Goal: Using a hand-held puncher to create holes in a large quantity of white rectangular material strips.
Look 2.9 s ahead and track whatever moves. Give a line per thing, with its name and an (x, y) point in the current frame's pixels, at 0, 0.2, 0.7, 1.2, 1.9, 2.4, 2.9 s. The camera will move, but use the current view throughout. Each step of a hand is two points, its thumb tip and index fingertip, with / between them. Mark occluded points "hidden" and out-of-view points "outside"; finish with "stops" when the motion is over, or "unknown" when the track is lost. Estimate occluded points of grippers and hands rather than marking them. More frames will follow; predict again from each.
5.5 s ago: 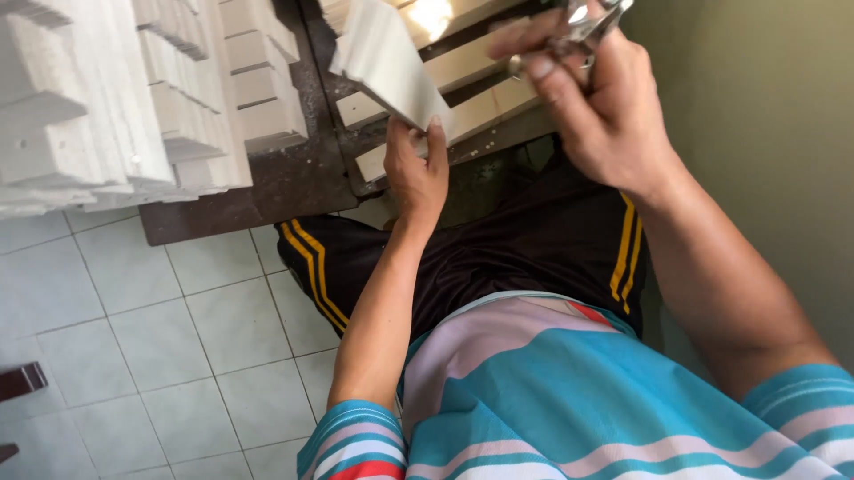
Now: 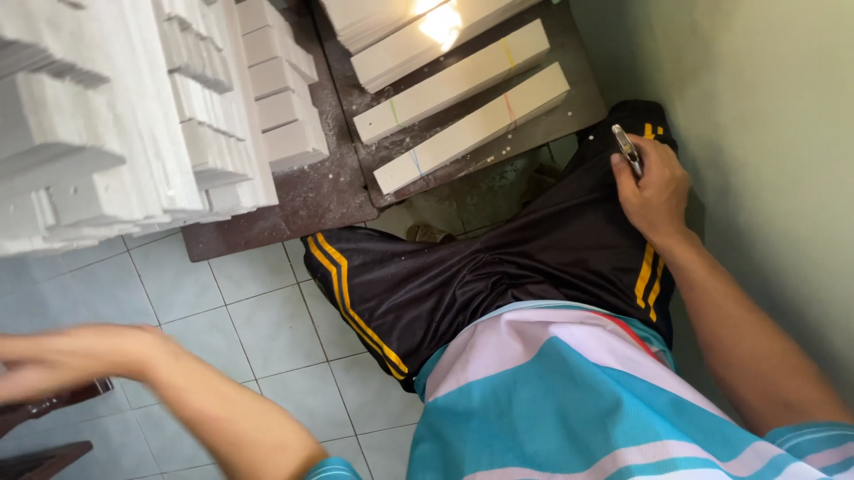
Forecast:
metal hand-held hole puncher: (627, 149) (609, 154) (598, 144) (595, 146) (595, 144) (593, 146) (600, 151)
stack of white rectangular strips: (434, 36) (434, 36) (434, 36) (434, 36) (447, 40) (386, 166) (401, 158)
left hand: (9, 351)/outside (326, 231)/(303, 214) (413, 70)/(396, 31) (415, 66)/(399, 41) (420, 85)/(396, 54) (417, 199)/(400, 202) (423, 189)/(439, 178)
right hand: (620, 156)/(624, 145) (605, 163)/(615, 150) (600, 154)/(606, 145) (599, 154)/(604, 145) (597, 155)/(605, 145) (593, 161)/(604, 147) (595, 162)/(605, 154)

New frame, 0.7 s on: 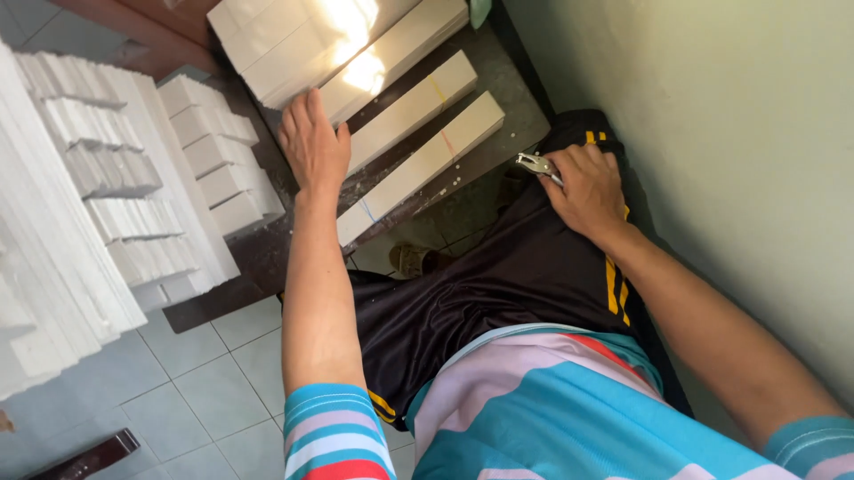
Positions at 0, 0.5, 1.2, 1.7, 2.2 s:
stack of white rectangular strips: (387, 57) (387, 57) (383, 68) (350, 202) (363, 191)
left hand: (342, 122)/(315, 90) (345, 117)/(323, 95) (347, 142)/(316, 119) (369, 252)/(357, 252) (373, 242)/(389, 224)

